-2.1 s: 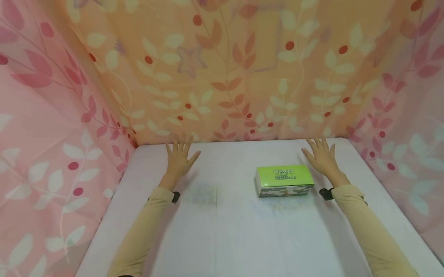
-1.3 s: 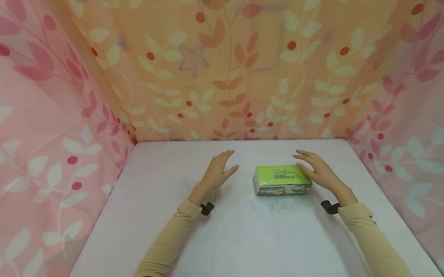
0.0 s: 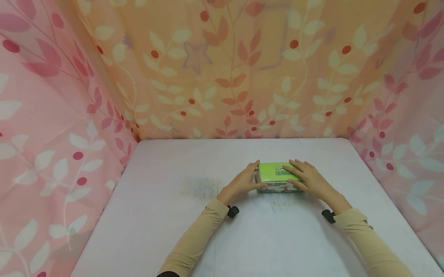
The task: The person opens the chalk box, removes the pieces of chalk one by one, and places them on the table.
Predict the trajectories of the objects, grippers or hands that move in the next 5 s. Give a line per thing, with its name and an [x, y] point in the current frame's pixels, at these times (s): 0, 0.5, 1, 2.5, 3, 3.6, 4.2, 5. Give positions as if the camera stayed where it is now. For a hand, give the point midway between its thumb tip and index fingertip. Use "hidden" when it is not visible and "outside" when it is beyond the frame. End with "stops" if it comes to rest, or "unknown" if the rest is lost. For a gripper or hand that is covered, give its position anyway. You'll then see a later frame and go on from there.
right hand: [286, 175] [288, 173] [291, 166] [302, 147] [301, 148] [301, 155] [308, 155] [297, 170]

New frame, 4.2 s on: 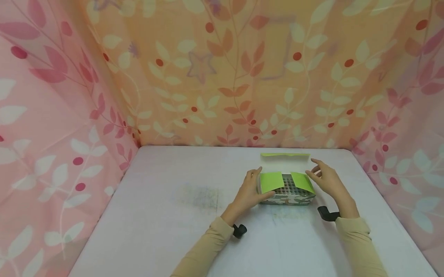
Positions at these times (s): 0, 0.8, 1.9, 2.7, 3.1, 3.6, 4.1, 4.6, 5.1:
left hand: [268, 180] [270, 181] [254, 182] [253, 186] [247, 177] [262, 172] [269, 176] [275, 177] [275, 178]
right hand: [310, 166] [299, 180] [332, 174] [329, 184] [341, 170] [303, 168] [297, 172] stops

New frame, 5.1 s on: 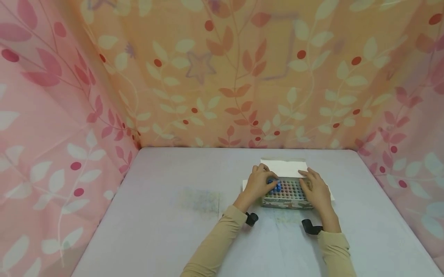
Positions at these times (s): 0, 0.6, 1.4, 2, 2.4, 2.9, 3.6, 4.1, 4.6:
blue chalk stick: hidden hidden hidden hidden hidden [273, 179] [272, 170] [256, 179] [241, 188]
left hand: [278, 181] [279, 181] [279, 180] [279, 180] [279, 179] [279, 176] [267, 163] [252, 170] [238, 178]

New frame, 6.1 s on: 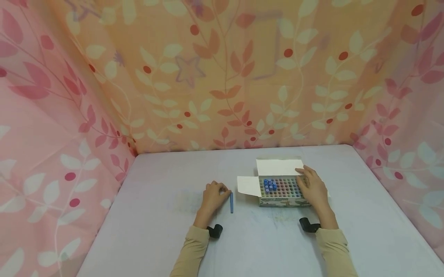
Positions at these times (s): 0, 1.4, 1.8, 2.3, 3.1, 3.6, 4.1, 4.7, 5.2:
blue chalk stick: hidden hidden hidden hidden hidden hidden [276, 183] [274, 178] [266, 175]
left hand: [228, 193] [255, 173] [270, 181] [276, 183] [276, 183] [276, 183] [277, 180] [275, 171] [266, 169]

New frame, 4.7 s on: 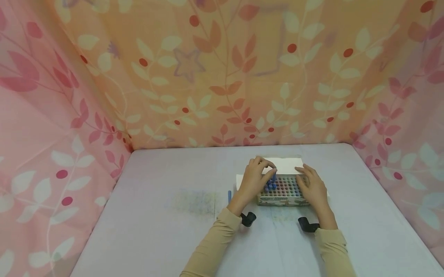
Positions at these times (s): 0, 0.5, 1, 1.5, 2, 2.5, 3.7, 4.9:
blue chalk stick: [274, 178] [267, 175] [248, 181] [233, 186] [229, 185] [223, 192] [224, 199] [225, 200]
left hand: [276, 171] [267, 169] [248, 172] [232, 176] [228, 176] [222, 182] [223, 190] [222, 189]
right hand: [297, 173] [297, 173] [297, 173] [297, 172] [296, 177] [294, 182] stops

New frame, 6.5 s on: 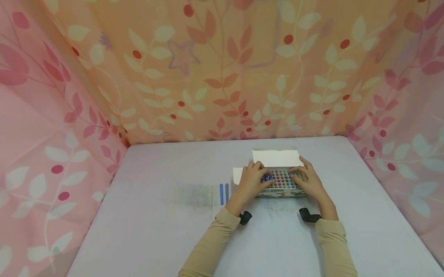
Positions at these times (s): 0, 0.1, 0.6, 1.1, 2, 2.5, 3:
blue chalk stick: hidden hidden [271, 175] [269, 174] [250, 175] [227, 179] [217, 191]
left hand: [273, 180] [272, 180] [273, 175] [271, 171] [247, 169] [224, 170] [216, 180]

